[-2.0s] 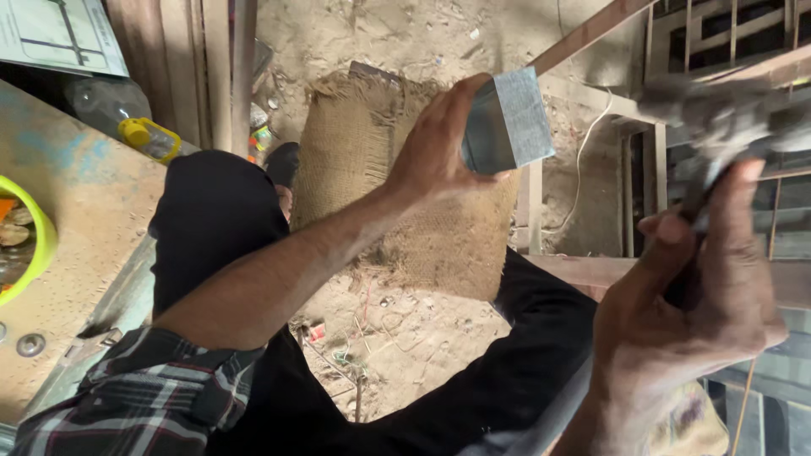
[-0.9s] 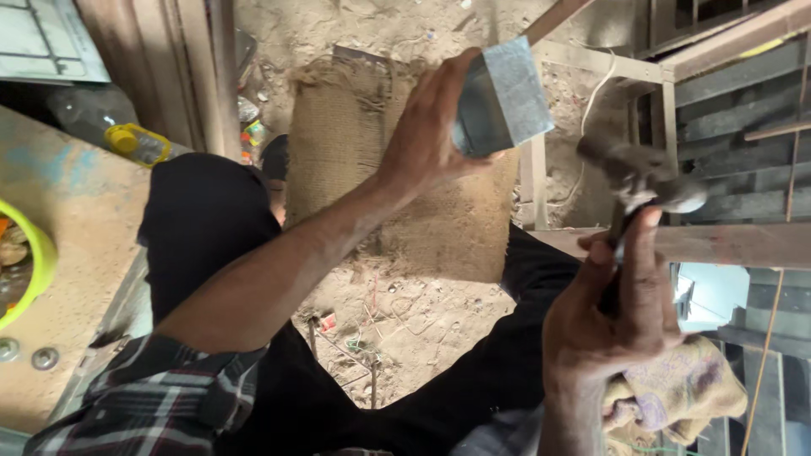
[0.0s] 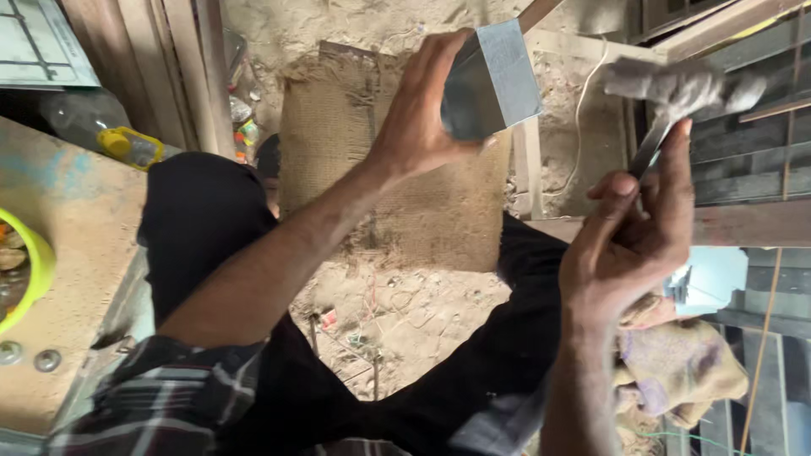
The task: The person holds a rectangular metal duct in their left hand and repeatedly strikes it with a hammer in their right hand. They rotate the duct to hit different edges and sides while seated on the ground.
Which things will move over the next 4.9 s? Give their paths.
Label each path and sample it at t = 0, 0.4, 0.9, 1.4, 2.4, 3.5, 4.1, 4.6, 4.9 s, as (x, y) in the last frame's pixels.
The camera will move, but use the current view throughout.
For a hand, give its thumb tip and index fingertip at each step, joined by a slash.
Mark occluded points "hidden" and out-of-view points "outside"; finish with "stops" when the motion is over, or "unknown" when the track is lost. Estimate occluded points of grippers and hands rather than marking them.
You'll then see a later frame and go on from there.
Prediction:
rectangular galvanized metal duct box: (492, 82) (445, 189) (469, 145) (470, 146) (456, 202) (494, 100) (496, 100) (490, 96) (487, 92)
ball-peen hammer: (653, 142) (582, 185) (626, 168) (551, 116) (585, 222) (585, 161) (658, 170) (644, 167) (562, 165)
left hand: (496, 154)/(470, 34) (482, 176)/(454, 141) (463, 176)/(449, 114) (471, 185)/(445, 122) (498, 196)/(448, 152) (506, 161)/(471, 60) (497, 159)/(460, 59) (495, 158)/(458, 58) (497, 155)/(456, 50)
right hand: (621, 182)/(666, 150) (575, 200)/(603, 170) (613, 192)/(635, 160) (548, 144)/(545, 118) (569, 253)/(598, 216) (595, 206)/(590, 170) (635, 210)/(656, 176) (627, 210)/(642, 182) (564, 206)/(566, 166)

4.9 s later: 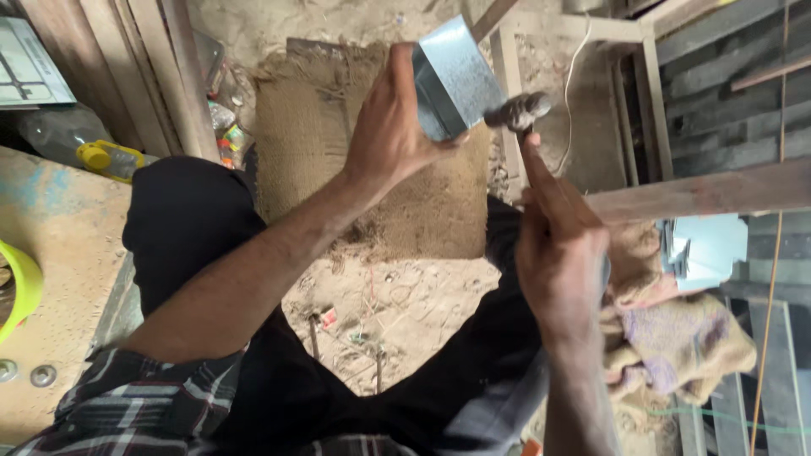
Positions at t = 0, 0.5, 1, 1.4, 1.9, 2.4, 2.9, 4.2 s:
rectangular galvanized metal duct box: (454, 81) (459, 80) (449, 85) (488, 92) (466, 134) (440, 125) (432, 127) (418, 122)
ball-peen hammer: (528, 147) (545, 164) (549, 172) (533, 183) (540, 191) (530, 180) (775, 160) (590, 89)
left hand: (472, 144)/(416, 42) (471, 144)/(414, 41) (453, 64)/(394, 36) (472, 72)/(436, 67) (467, 186)/(498, 91) (424, 124)/(451, 92) (435, 107)/(438, 96) (428, 101)/(436, 82)
right hand: (536, 189)/(532, 148) (546, 199)/(549, 162) (554, 173)/(534, 166) (528, 169)/(515, 159) (521, 169)/(516, 181) (526, 188)/(508, 186) (667, 177)/(723, 146) (563, 150)/(584, 127)

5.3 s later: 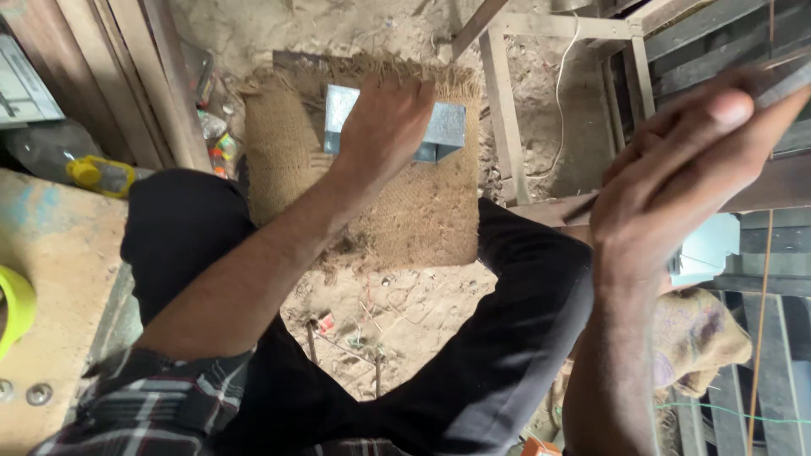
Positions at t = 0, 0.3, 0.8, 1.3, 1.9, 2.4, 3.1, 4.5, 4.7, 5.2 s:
rectangular galvanized metal duct box: (403, 125) (403, 123) (401, 122) (397, 125) (403, 121) (412, 175) (436, 85) (432, 84) (431, 82) (387, 188)
ball-peen hammer: (779, 79) (506, 116) (521, 110) (535, 157) (535, 196) (516, 213) (506, 186) (658, 174) (514, 162) (515, 212)
left hand: (413, 106)/(415, 86) (416, 100)/(415, 81) (414, 104)/(411, 95) (408, 108)/(410, 91) (423, 145)/(424, 83) (416, 226)/(424, 131) (450, 147)/(389, 46) (440, 146)/(385, 43) (447, 141)/(388, 42) (421, 182)/(406, 140)
right hand: (670, 141)/(669, 108) (522, 138)/(527, 131) (532, 134)/(531, 150) (520, 179)/(511, 168) (510, 220)/(502, 219) (521, 219)/(493, 224) (508, 221)/(513, 178) (571, 179)/(575, 160) (521, 194)/(528, 156) (511, 239)/(502, 228)

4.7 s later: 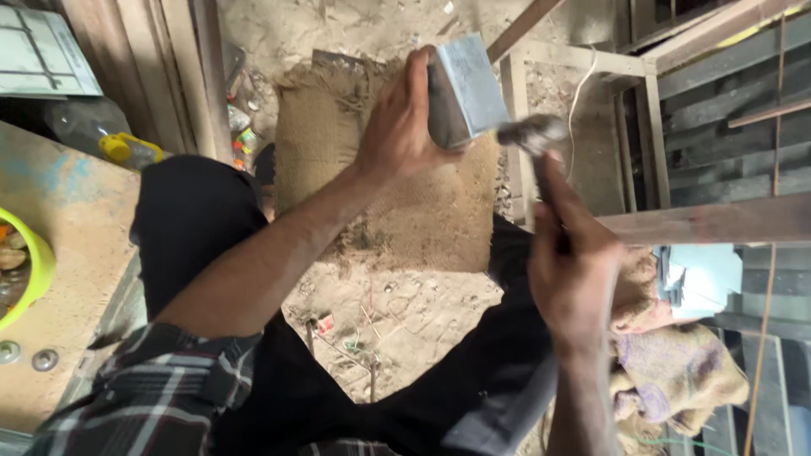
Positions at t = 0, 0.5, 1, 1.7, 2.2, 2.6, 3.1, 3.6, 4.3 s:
rectangular galvanized metal duct box: (466, 89) (412, 187) (444, 171) (443, 163) (441, 167) (442, 163) (445, 165) (456, 164) (501, 86)
ball-peen hammer: (542, 171) (537, 221) (710, 187) (513, 167) (527, 175) (523, 177) (519, 213) (526, 186) (490, 202)
left hand: (475, 149)/(431, 46) (446, 184)/(435, 143) (439, 197)/(424, 140) (427, 199)/(421, 131) (428, 198)/(418, 138) (435, 197)/(419, 133) (455, 207)/(439, 138) (470, 186)/(463, 88) (498, 166)/(470, 30)
right hand: (546, 202)/(557, 166) (530, 247)/(522, 236) (634, 200)/(621, 193) (516, 182)/(515, 190) (534, 196)/(549, 181) (512, 203)/(518, 206) (508, 232)/(516, 215) (525, 212)/(529, 194) (484, 210)/(488, 212)

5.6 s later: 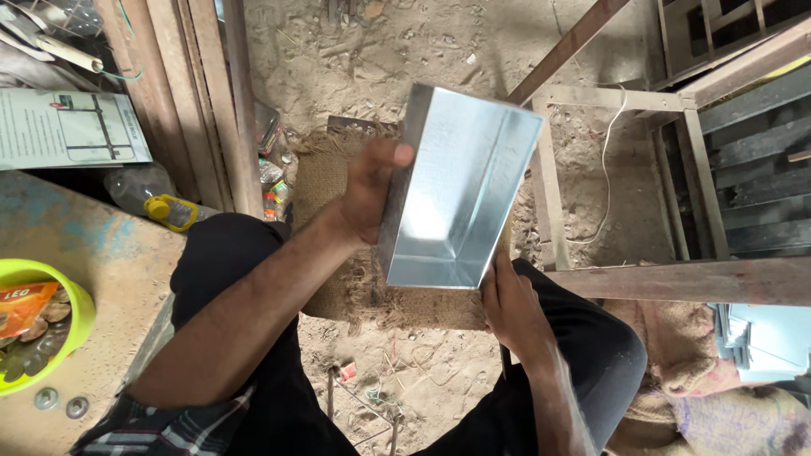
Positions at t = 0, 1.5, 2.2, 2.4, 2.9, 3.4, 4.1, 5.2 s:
rectangular galvanized metal duct box: (459, 190) (482, 154) (508, 163) (505, 160) (497, 160) (494, 161) (495, 163) (498, 167)
ball-peen hammer: (504, 355) (541, 236) (512, 216) (516, 199) (507, 195) (497, 199) (480, 202) (480, 204)
left hand: (402, 148)/(475, 161) (462, 224)/(457, 140) (477, 198)/(515, 151) (472, 197)/(511, 148) (467, 195)/(508, 147) (461, 204)/(501, 154) (463, 207)/(505, 154) (468, 208)/(506, 156)
right hand: (487, 266)/(487, 263) (540, 255)/(517, 252) (517, 247)/(517, 221) (517, 233)/(515, 203) (507, 233)/(504, 201) (503, 239)/(502, 205) (491, 236)/(486, 201) (488, 243)/(487, 211)

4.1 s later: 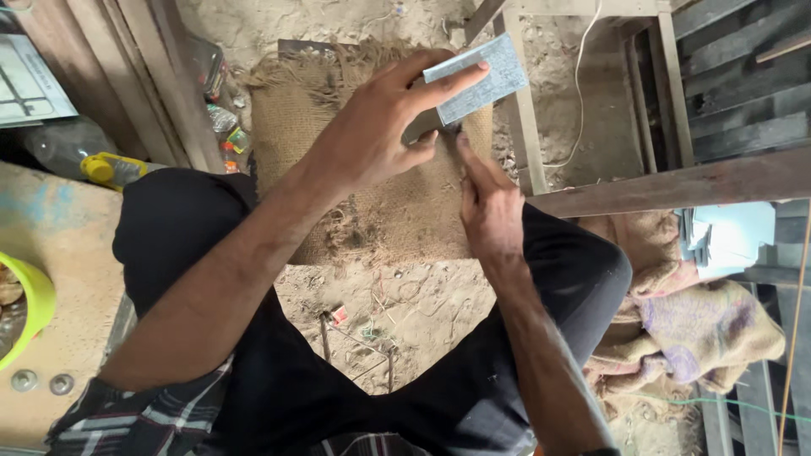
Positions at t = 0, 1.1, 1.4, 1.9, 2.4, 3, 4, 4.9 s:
rectangular galvanized metal duct box: (469, 86) (472, 91) (473, 87) (471, 85) (469, 86) (386, 46) (422, 81) (420, 83)
ball-peen hammer: (456, 134) (456, 138) (454, 138) (451, 134) (436, 134) (509, 152) (517, 153) (542, 144)
left hand: (439, 142)/(479, 73) (444, 142)/(481, 76) (445, 138)/(485, 72) (441, 138)/(482, 71) (450, 141)/(484, 71) (327, 49)/outside (365, 59)/(366, 42) (399, 80)/(416, 98)
right hand: (470, 170)/(463, 132) (467, 180)/(464, 144) (465, 176)/(459, 137) (460, 179)/(456, 145) (447, 179)/(444, 147) (506, 172)/(515, 144) (512, 175)/(508, 159) (534, 175)/(554, 143)

